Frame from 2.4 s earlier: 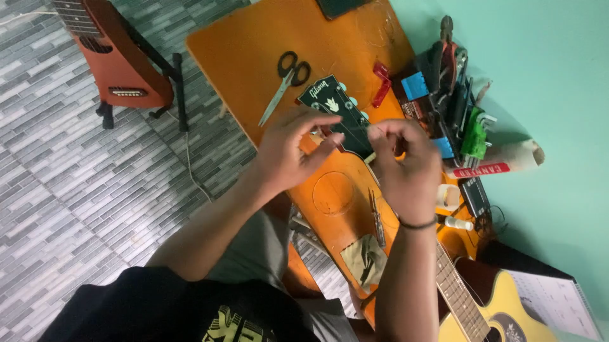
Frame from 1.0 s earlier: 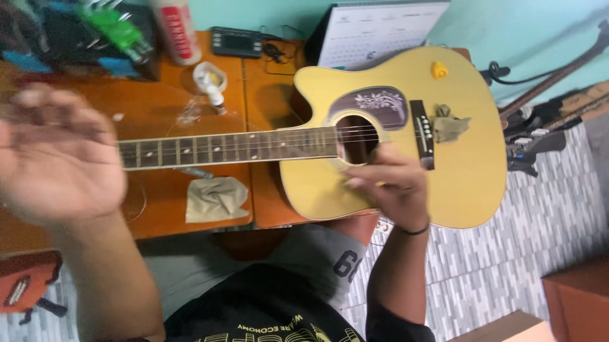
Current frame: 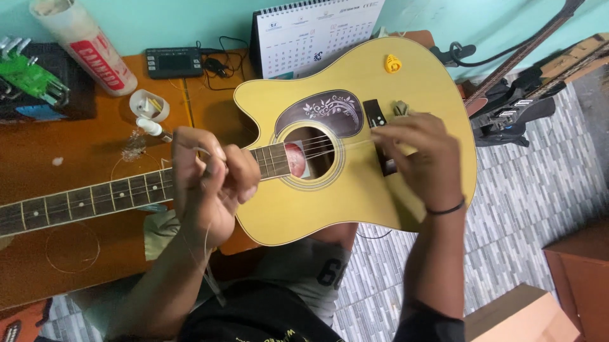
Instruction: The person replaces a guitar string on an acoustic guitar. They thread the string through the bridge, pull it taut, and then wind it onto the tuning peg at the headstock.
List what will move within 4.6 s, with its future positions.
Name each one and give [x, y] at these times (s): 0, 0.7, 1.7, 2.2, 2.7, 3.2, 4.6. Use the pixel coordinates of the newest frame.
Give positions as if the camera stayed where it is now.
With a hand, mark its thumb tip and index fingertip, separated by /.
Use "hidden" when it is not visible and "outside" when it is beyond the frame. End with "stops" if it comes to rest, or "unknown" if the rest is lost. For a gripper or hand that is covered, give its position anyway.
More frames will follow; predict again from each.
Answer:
thin metal guitar string: [228, 155] [260, 146] [260, 147] [257, 149] [262, 150] [268, 153] [425, 271]
left hand: [214, 162]/[215, 153] [244, 150]/[247, 146] [252, 154]/[255, 153] [251, 154]/[255, 155] [255, 158]/[261, 160] [259, 160]/[264, 161] [397, 307]/[405, 296]
right hand: [382, 136]/[373, 130] [401, 133]/[398, 131] [403, 140]/[412, 133] [404, 137]/[399, 137] [413, 127]/[407, 128] [394, 141]/[402, 133] [392, 151]/[402, 165]

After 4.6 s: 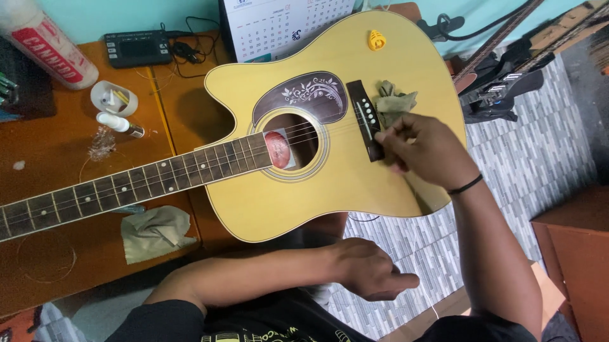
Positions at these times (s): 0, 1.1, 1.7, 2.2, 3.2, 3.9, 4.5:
thin metal guitar string: [415, 256] [398, 254] [203, 228] [148, 203] [183, 179] [182, 178] [195, 179]
left hand: [389, 293]/[396, 282] [368, 270]/[366, 268] [182, 243]/[197, 243] [116, 199]/[123, 203] [181, 191]/[186, 192] [181, 188]/[188, 187] [194, 190]/[200, 193]
right hand: [378, 134]/[389, 149] [429, 118]/[432, 119] [417, 125]/[417, 107] [397, 125]/[401, 118] [386, 125]/[384, 120] [388, 130]/[387, 127] [369, 128]/[379, 128]

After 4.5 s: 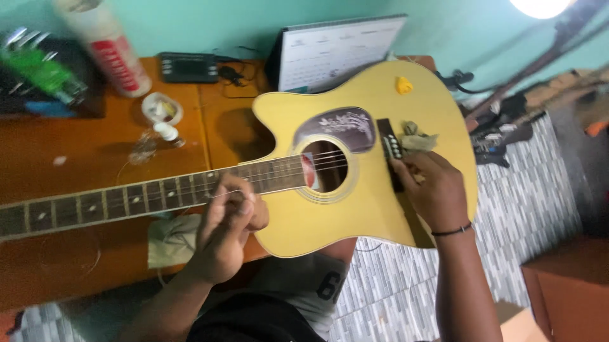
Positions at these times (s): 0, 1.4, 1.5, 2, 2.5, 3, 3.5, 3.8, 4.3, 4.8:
thin metal guitar string: [238, 194] [243, 190] [236, 188] [173, 218] [174, 208] [178, 212] [174, 216] [187, 200] [197, 182] [201, 190]
white bridge pin: hidden hidden hidden hidden hidden hidden hidden hidden [171, 87] [201, 83]
left hand: [248, 204]/[250, 207] [225, 213]/[240, 212] [205, 214]/[222, 211] [185, 225]/[200, 225] [177, 203]/[181, 199] [184, 209]/[174, 210] [177, 209]/[171, 210] [180, 215]/[172, 206] [182, 210]/[179, 207] [187, 219]/[179, 207]
right hand: [394, 163]/[402, 163] [399, 165]/[398, 162] [394, 168]/[390, 161] [329, 167]/[317, 147] [148, 112]/[144, 106] [172, 109]/[171, 100] [175, 109]/[185, 104] [182, 111]/[190, 108] [175, 87]/[170, 84] [201, 109]/[178, 94]

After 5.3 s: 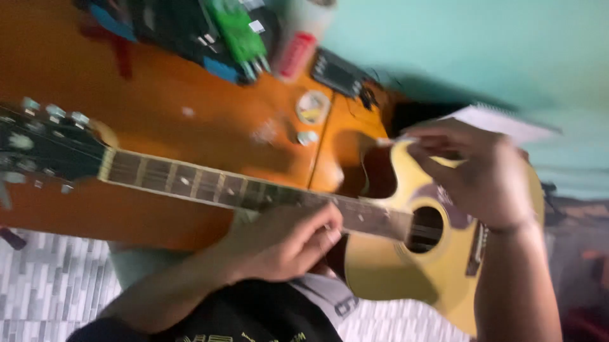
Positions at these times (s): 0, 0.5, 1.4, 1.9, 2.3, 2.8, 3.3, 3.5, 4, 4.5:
thin metal guitar string: [340, 228] [331, 220] [403, 290] [392, 285] [387, 278] [388, 270] [382, 259] [377, 242] [367, 213] [372, 218]
small crumpled olive cloth: [508, 241] [508, 241] [508, 241] [510, 241] [499, 249] [486, 256] [487, 256] [489, 258] [482, 260] [482, 256]
white bridge pin: [415, 141] [507, 271] [483, 253] [478, 256] [478, 256] hidden hidden hidden hidden hidden
left hand: [337, 236]/[331, 238] [345, 226]/[335, 226] [408, 293]/[402, 288] [400, 287]/[394, 282] [392, 278]/[388, 276] [395, 276]/[390, 275] [390, 260]/[386, 260] [384, 247]/[380, 245] [370, 219]/[367, 217] [383, 223]/[377, 222]
right hand: [414, 153]/[412, 133] [507, 271]/[518, 271] [490, 258]/[490, 255] [506, 252]/[507, 251] [502, 254]/[504, 251] [482, 260]/[486, 257] [484, 257]/[489, 254] [482, 259]/[487, 256] [479, 260]/[482, 257] [480, 255]/[485, 251]

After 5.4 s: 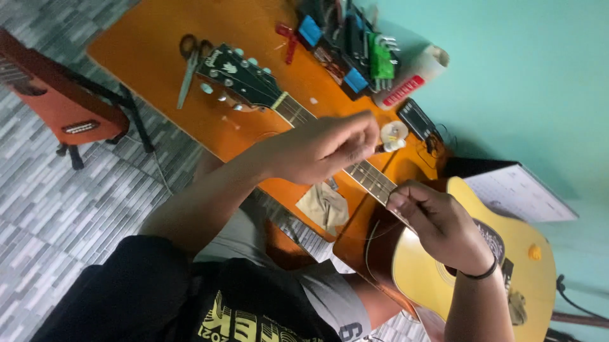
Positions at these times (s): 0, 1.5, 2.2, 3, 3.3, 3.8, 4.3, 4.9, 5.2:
thin metal guitar string: [379, 181] [249, 84] [255, 90] [259, 88] [258, 88] [255, 87] [253, 85] [253, 93] [257, 95]
left hand: [368, 149]/[370, 152] [250, 94]/[235, 81] [254, 99]/[228, 80] [247, 95]/[241, 81] [246, 94]/[241, 82] [247, 96]/[242, 83] [241, 93]/[234, 89] [217, 96]/[213, 96] [213, 102]/[210, 100]
right hand: [397, 198]/[393, 213] [256, 85]/[253, 80] [264, 88]/[263, 85] [266, 82]/[265, 80] [265, 82]/[265, 80] [260, 82]/[259, 78] [260, 86]/[259, 76] [271, 102]/[274, 90] [274, 104]/[280, 96]

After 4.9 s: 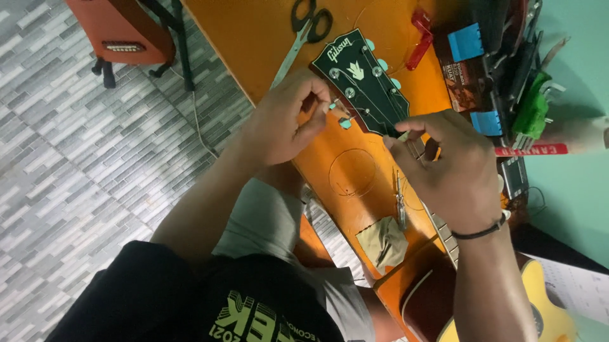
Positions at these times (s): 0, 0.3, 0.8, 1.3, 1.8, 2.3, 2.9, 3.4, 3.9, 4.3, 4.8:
thin metal guitar string: [373, 123] [376, 126] [374, 127] [386, 138] [385, 142] [387, 142] [387, 140] [390, 140] [385, 136] [372, 119] [363, 114]
left hand: [324, 108]/[321, 109] [315, 113]/[314, 112] [312, 117]/[314, 115] [312, 112]/[313, 110] [314, 112]/[312, 113] [313, 111]/[312, 109] [314, 110]/[313, 112] [317, 110]/[315, 113] [312, 114]/[311, 115] [315, 123]/[316, 123] [329, 123]/[323, 119]
right hand: [391, 141]/[400, 128] [391, 143]/[404, 137] [374, 154]/[391, 135] [406, 183]/[414, 191] [411, 190]/[421, 193] [418, 196]/[428, 204] [417, 202]/[426, 209] [429, 191]/[430, 197] [408, 170]/[417, 178] [386, 123]/[391, 122] [382, 120]/[384, 122]

